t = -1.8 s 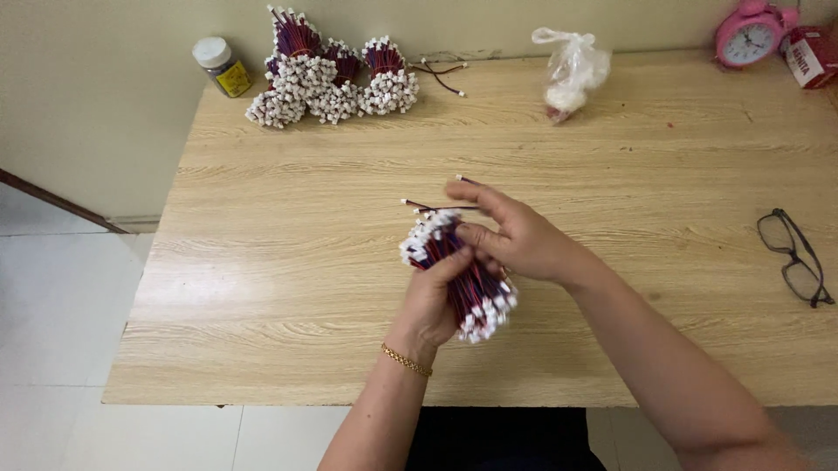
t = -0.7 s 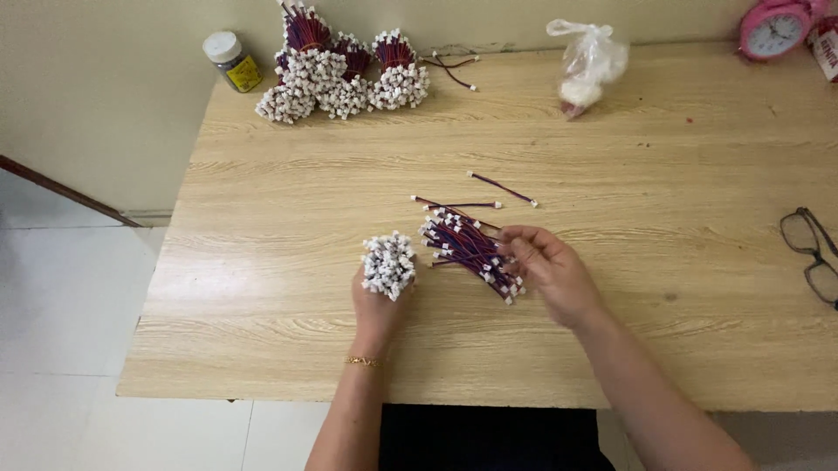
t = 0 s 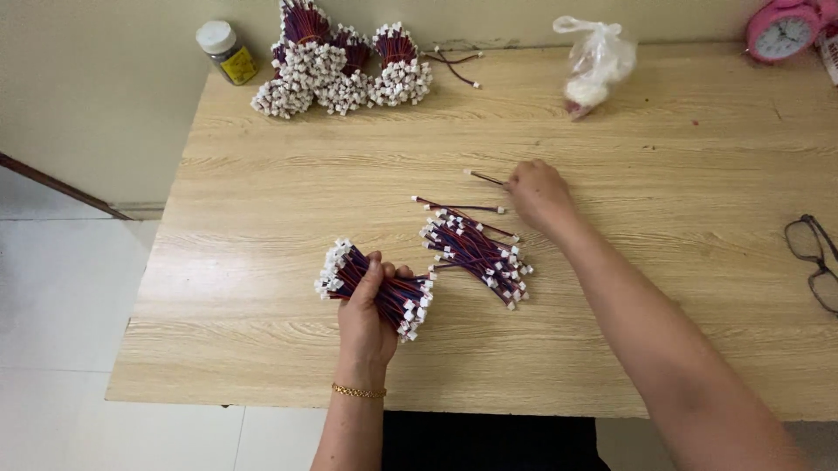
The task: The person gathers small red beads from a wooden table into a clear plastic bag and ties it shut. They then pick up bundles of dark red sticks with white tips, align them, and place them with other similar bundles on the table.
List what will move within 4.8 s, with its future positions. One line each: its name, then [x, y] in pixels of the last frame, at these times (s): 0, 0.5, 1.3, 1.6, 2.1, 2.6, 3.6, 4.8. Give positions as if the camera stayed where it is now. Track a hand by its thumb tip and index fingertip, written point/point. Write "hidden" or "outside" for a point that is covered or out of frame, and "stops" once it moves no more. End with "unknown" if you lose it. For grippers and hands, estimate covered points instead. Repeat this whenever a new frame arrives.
large bundle of red and purple wires with white tips: [376, 288] [385, 294] [390, 302] [404, 299] [417, 298] [447, 284] [464, 265] [457, 374]
small bunch of white-tipped wires: hidden [455, 213] [557, 160] [594, 187] [574, 205] [564, 191] [503, 235] hidden
left hand: [378, 261]/[380, 256] [389, 268]/[389, 262] [397, 275]/[396, 269] [409, 272]/[409, 264] [428, 274]/[424, 264] [478, 278]/[471, 250] [497, 273]/[495, 272] [471, 341]/[475, 343]
right hand: [508, 189]/[514, 193] [452, 250]/[471, 218] [547, 156]/[547, 167] [575, 175]/[576, 161] [566, 171]/[565, 182] [552, 176]/[548, 153] [487, 231]/[471, 225] [424, 308]/[409, 308]

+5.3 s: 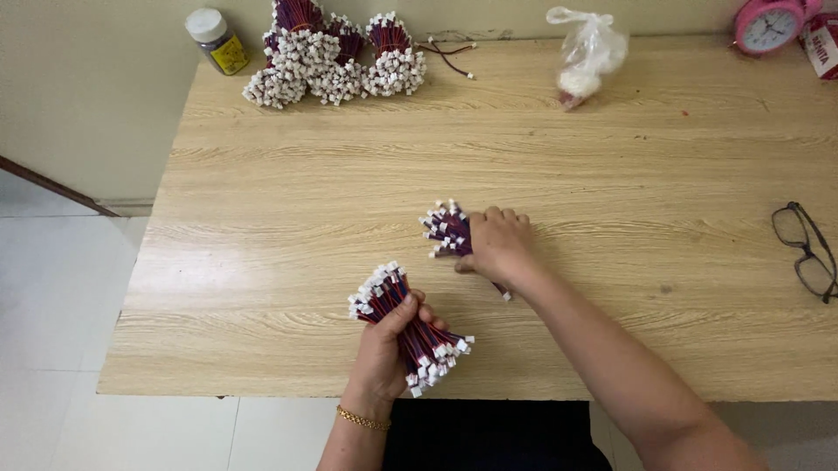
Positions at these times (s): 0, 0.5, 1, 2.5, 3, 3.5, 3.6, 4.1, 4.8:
large bundle of red and purple wires with white tips: [410, 328] [415, 330] [420, 330] [423, 306] [401, 301] [410, 305] [412, 306] [422, 312] [426, 310]
small bunch of white-tipped wires: [458, 233] [485, 191] [602, 152] [457, 274] hidden hidden hidden hidden hidden
small bunch of white-tipped wires: hidden hidden hidden hidden [469, 224] [528, 164] [542, 161] [580, 154] [582, 179]
left hand: [414, 299]/[421, 298] [424, 301]/[428, 300] [430, 303]/[436, 300] [449, 299]/[445, 282] [413, 278]/[412, 269] [424, 284]/[422, 274] [427, 284]/[424, 276] [438, 290]/[435, 281] [442, 291]/[439, 282]
right hand: [451, 272]/[473, 230] [484, 199]/[489, 184] [588, 139]/[587, 140] [436, 274]/[419, 240] [466, 242]/[480, 220] [521, 169]/[523, 163] [533, 164]/[535, 165] [571, 139]/[562, 147] [563, 168]/[573, 169]

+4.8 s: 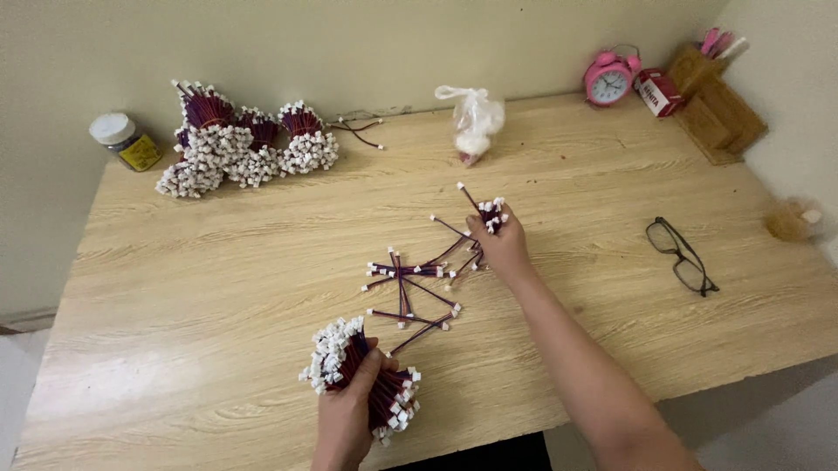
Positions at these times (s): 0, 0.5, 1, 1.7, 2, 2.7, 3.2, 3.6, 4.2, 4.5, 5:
large bundle of red and purple wires with white tips: [364, 375] [369, 372] [372, 373] [372, 364] [386, 318] [366, 350] [336, 336] [317, 361] [320, 370] stops
small bunch of white-tipped wires: [488, 225] [491, 218] [497, 222] [495, 217] [435, 272] [400, 308] hidden hidden hidden hidden hidden
left hand: [376, 354]/[374, 344] [383, 353]/[380, 343] [385, 352]/[383, 344] [389, 341]/[386, 327] [422, 316]/[411, 299] [401, 336]/[388, 303] [364, 310]/[344, 320] [327, 338]/[321, 335] [332, 347]/[323, 340] [333, 347]/[332, 340] [333, 350]/[329, 347]
right hand: [470, 218]/[480, 218] [470, 215]/[481, 212] [480, 208]/[488, 210] [479, 198]/[482, 203] [407, 267]/[406, 275] [373, 304]/[349, 281] [403, 281]/[402, 235] [453, 242]/[458, 243] [482, 280]/[487, 271] [480, 263]/[477, 255] [394, 291]/[434, 262]

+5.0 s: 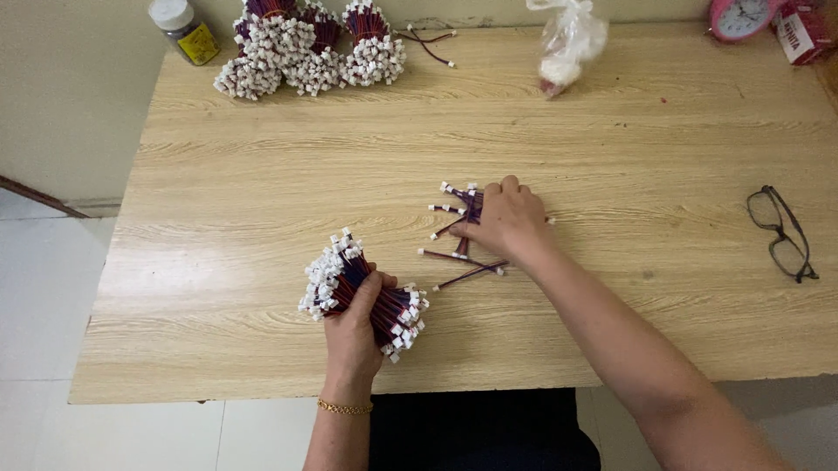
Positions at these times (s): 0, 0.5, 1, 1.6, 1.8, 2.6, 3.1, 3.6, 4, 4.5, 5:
large bundle of red and purple wires with white tips: [364, 296] [358, 300] [364, 304] [376, 301] [385, 298] [389, 299] [421, 239] [431, 242] [398, 258] [464, 235] [461, 247]
loose white-tipped wires: [471, 216] [472, 211] [470, 219] [553, 152] [571, 150] [533, 187] [516, 193] [515, 208] [546, 179] [526, 209] hidden
left hand: [383, 275]/[378, 271] [378, 280]/[373, 274] [384, 283]/[380, 275] [389, 281]/[385, 272] [400, 280]/[395, 270] [404, 282]/[399, 271] [458, 239]/[446, 226] [470, 244]/[455, 228] [430, 247]/[421, 237] [489, 249]/[475, 237] [500, 244]/[485, 230]
right hand: [448, 226]/[493, 201] [458, 230]/[479, 200] [471, 240]/[481, 222] [515, 168]/[520, 141] [520, 165]/[528, 147] [501, 186]/[499, 174] [495, 207]/[479, 197] [474, 203]/[471, 206] [508, 165]/[510, 165] [470, 217]/[458, 181] [486, 271]/[464, 179]

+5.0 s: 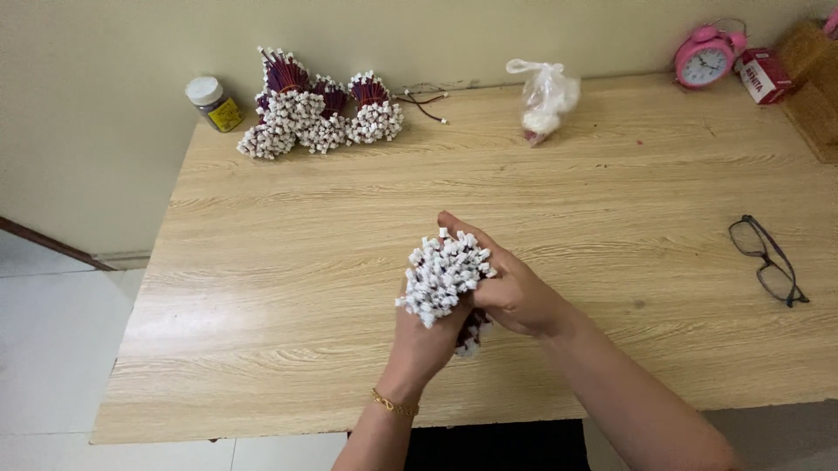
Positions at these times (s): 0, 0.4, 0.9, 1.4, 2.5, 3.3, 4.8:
large bundle of red and purple wires with white tips: [448, 285] [444, 307] [459, 321] [459, 310] [397, 269] [399, 303] hidden
small clear cup of rubber bands: outside outside outside outside outside outside [778, 131]
left hand: [481, 281]/[468, 269] [466, 290]/[460, 288] [484, 309]/[481, 301] [466, 282]/[484, 277] [391, 241]/[394, 240] [476, 277]/[478, 267] unknown
right hand: [474, 307]/[450, 225] [439, 286]/[446, 185] [417, 279]/[402, 252] [443, 189]/[403, 192] [503, 230]/[479, 190] [400, 315]/[377, 253] [761, 152]/[757, 152]

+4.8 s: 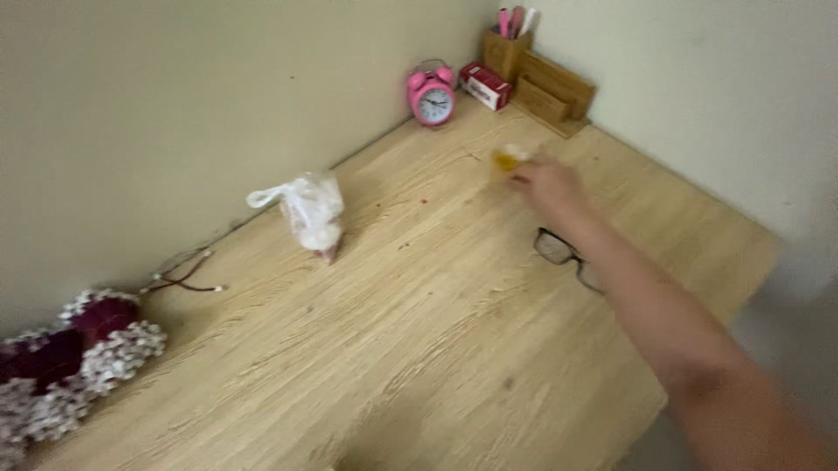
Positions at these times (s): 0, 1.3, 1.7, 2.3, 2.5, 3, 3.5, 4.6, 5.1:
small clear cup of rubber bands: [511, 161] [351, 171] stops
thin rubber band: hidden hidden [348, 139] [256, 305] outside outside outside outside hidden
right hand: [513, 177]/[511, 175] [338, 154]/[351, 153] [338, 124]/[345, 127] [250, 278]/[254, 286] outside outside outside outside outside

